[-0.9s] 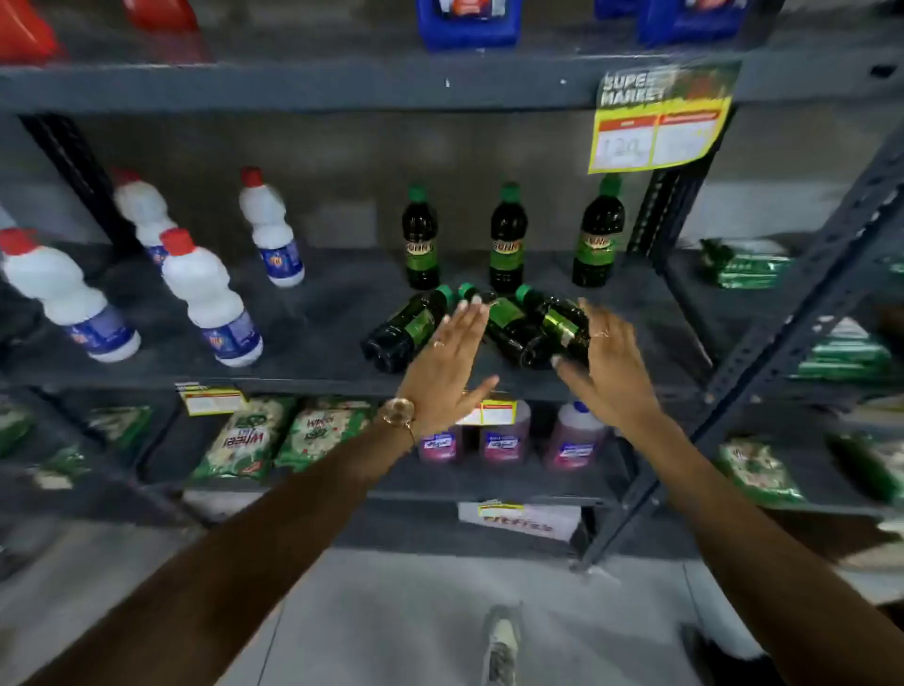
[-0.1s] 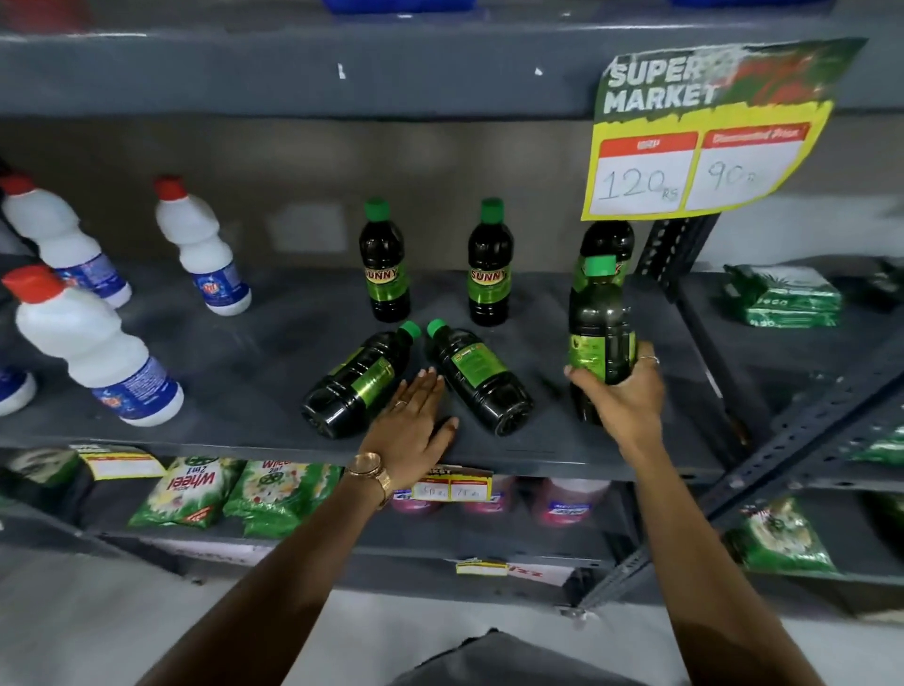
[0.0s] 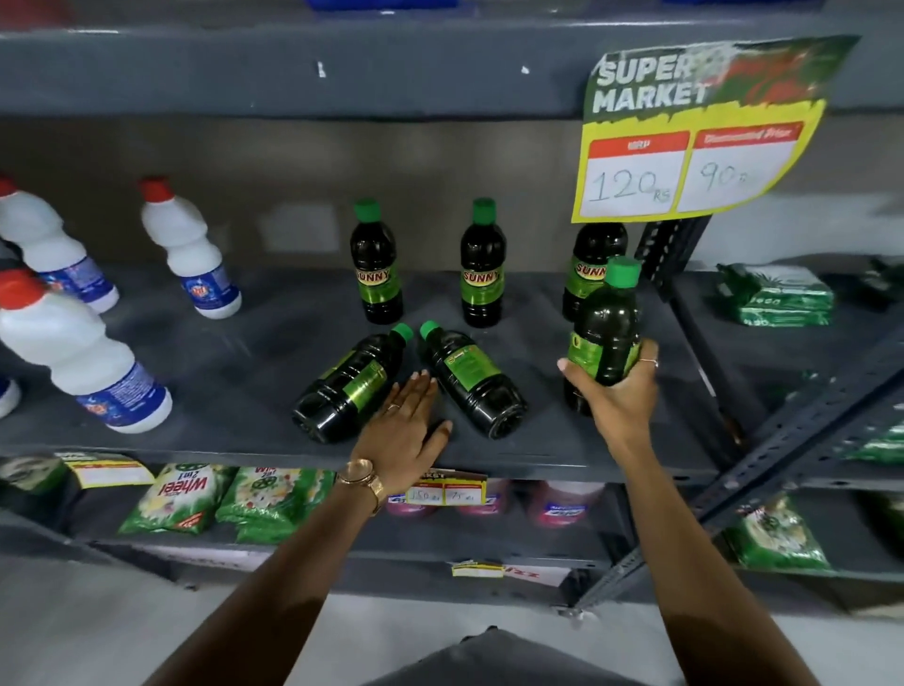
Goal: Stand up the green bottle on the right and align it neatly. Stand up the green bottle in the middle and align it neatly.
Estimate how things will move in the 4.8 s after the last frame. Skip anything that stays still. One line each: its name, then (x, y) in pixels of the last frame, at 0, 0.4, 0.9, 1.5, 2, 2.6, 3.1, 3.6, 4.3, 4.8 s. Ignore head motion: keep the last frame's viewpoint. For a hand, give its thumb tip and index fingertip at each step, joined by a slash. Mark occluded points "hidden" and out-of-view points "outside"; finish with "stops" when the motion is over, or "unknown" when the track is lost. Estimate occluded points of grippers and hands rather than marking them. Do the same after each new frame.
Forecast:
dark bottle with green cap and label: (605, 337) (608, 333) (607, 328) (608, 331) (631, 391) (632, 388) (634, 396) stops
dark bottle with green cap and label: (473, 378) (473, 378) (473, 378) (473, 378) (473, 378) (473, 378) (473, 378) (479, 342) (483, 331) (485, 331)
left hand: (447, 422)/(430, 376) (450, 422)/(431, 374) (448, 421)/(430, 374) (453, 423)/(430, 375) (450, 424)/(432, 375) (451, 414)/(431, 369) (293, 404)/(298, 358) stops
right hand: (561, 365)/(614, 346) (564, 373)/(608, 347) (552, 365)/(616, 339) (560, 380)/(614, 341) (582, 450)/(622, 416) (582, 458)/(627, 412) (437, 428)/(482, 372) (436, 371)/(475, 356) (438, 369)/(494, 340) (440, 378)/(500, 347)

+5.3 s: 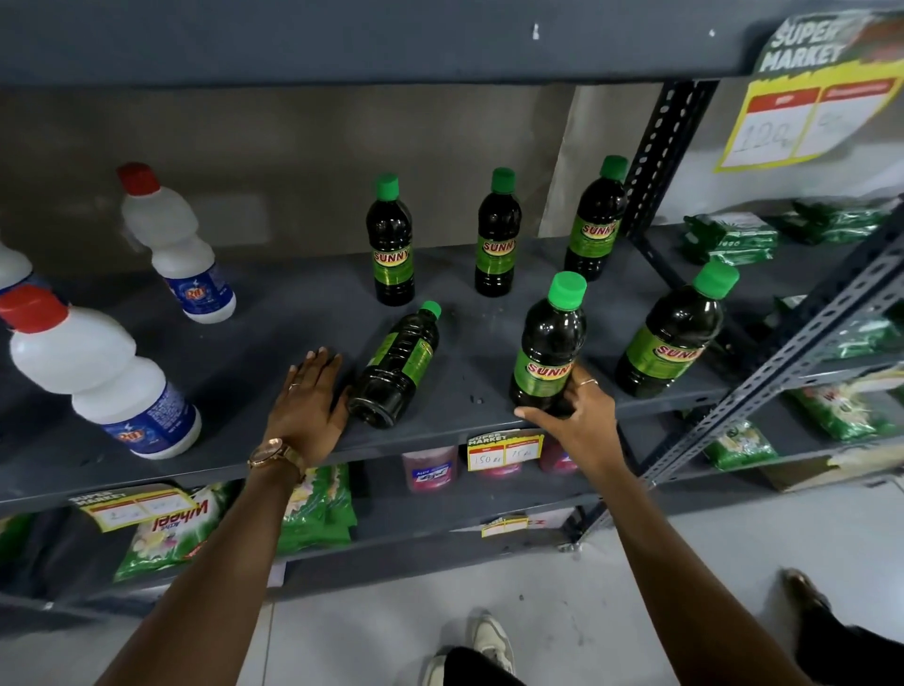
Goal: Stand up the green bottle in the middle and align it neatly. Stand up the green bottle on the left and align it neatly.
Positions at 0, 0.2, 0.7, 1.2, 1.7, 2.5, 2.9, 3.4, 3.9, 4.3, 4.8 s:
dark bottle with green cap and label: (395, 365) (395, 365) (395, 365) (393, 369) (411, 312) (403, 309) (403, 307) (405, 337) (407, 366) stops
left hand: (348, 389)/(337, 354) (346, 391)/(337, 354) (339, 397)/(331, 357) (337, 391)/(313, 351) (340, 390)/(314, 350) (346, 392)/(316, 351) (347, 393)/(316, 350) (345, 396)/(315, 352) (346, 394)/(314, 352) (347, 393)/(314, 354) (574, 449)/(514, 383)
right hand: (516, 413)/(545, 374) (520, 424)/(547, 374) (535, 419)/(581, 358) (362, 327)/(407, 376) (380, 331)/(421, 308) (369, 359)/(413, 321) (377, 357)/(413, 324) (389, 405)/(412, 363) (397, 443)/(423, 387) (394, 445)/(421, 388) (655, 405)/(708, 375)

